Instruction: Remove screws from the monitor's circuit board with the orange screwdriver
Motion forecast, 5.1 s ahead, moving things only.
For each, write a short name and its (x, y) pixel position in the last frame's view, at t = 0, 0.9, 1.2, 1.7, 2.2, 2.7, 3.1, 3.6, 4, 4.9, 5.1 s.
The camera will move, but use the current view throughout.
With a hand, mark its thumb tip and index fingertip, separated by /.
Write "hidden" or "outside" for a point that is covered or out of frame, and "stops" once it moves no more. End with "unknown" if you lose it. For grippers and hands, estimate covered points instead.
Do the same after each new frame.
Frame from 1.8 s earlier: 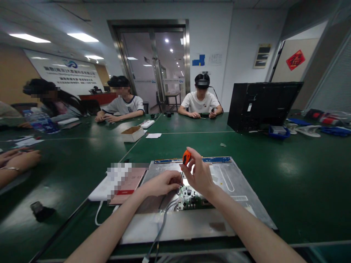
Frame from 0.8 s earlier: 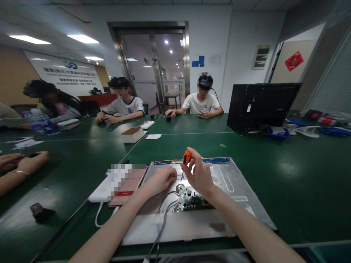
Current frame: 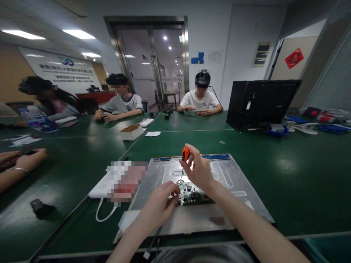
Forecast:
orange-handled screwdriver: (185, 156) (183, 159) (182, 160) (180, 162) (183, 159) (186, 167) (185, 168) (186, 168) (186, 169) (186, 171) (183, 174)
left hand: (174, 198)/(178, 199) (174, 206)/(181, 206) (175, 205)/(180, 207) (176, 204)/(181, 208) (177, 204)/(181, 206) (177, 202)/(179, 206) (177, 201)/(180, 207) (177, 203)/(180, 208) (177, 202)/(181, 208) (175, 204)/(180, 206) (176, 203)/(180, 205)
right hand: (182, 160)/(185, 146) (180, 164)/(182, 148) (178, 166)/(180, 150) (177, 168)/(178, 152) (179, 166)/(181, 149) (182, 173)/(186, 155) (181, 175)/(185, 157) (182, 175)/(186, 157) (181, 177)/(184, 158) (182, 179)/(183, 161) (181, 181)/(182, 163)

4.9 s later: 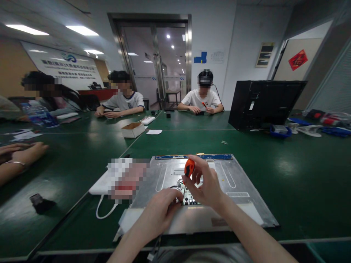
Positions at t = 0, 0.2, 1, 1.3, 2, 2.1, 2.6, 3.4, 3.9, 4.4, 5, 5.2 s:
orange-handled screwdriver: (189, 169) (186, 173) stops
left hand: (176, 203)/(182, 205) (177, 202)/(182, 204) (176, 203)/(180, 205) (177, 203)/(181, 204) (178, 202)/(182, 204) (178, 202)/(181, 204) (177, 203)/(182, 205) (178, 203)/(184, 204) (178, 205)/(186, 200) (178, 206)/(187, 200) (177, 205)/(185, 205) (176, 204)/(185, 204)
right hand: (185, 177)/(187, 159) (184, 180)/(185, 161) (178, 184)/(181, 163) (183, 182)/(181, 162) stops

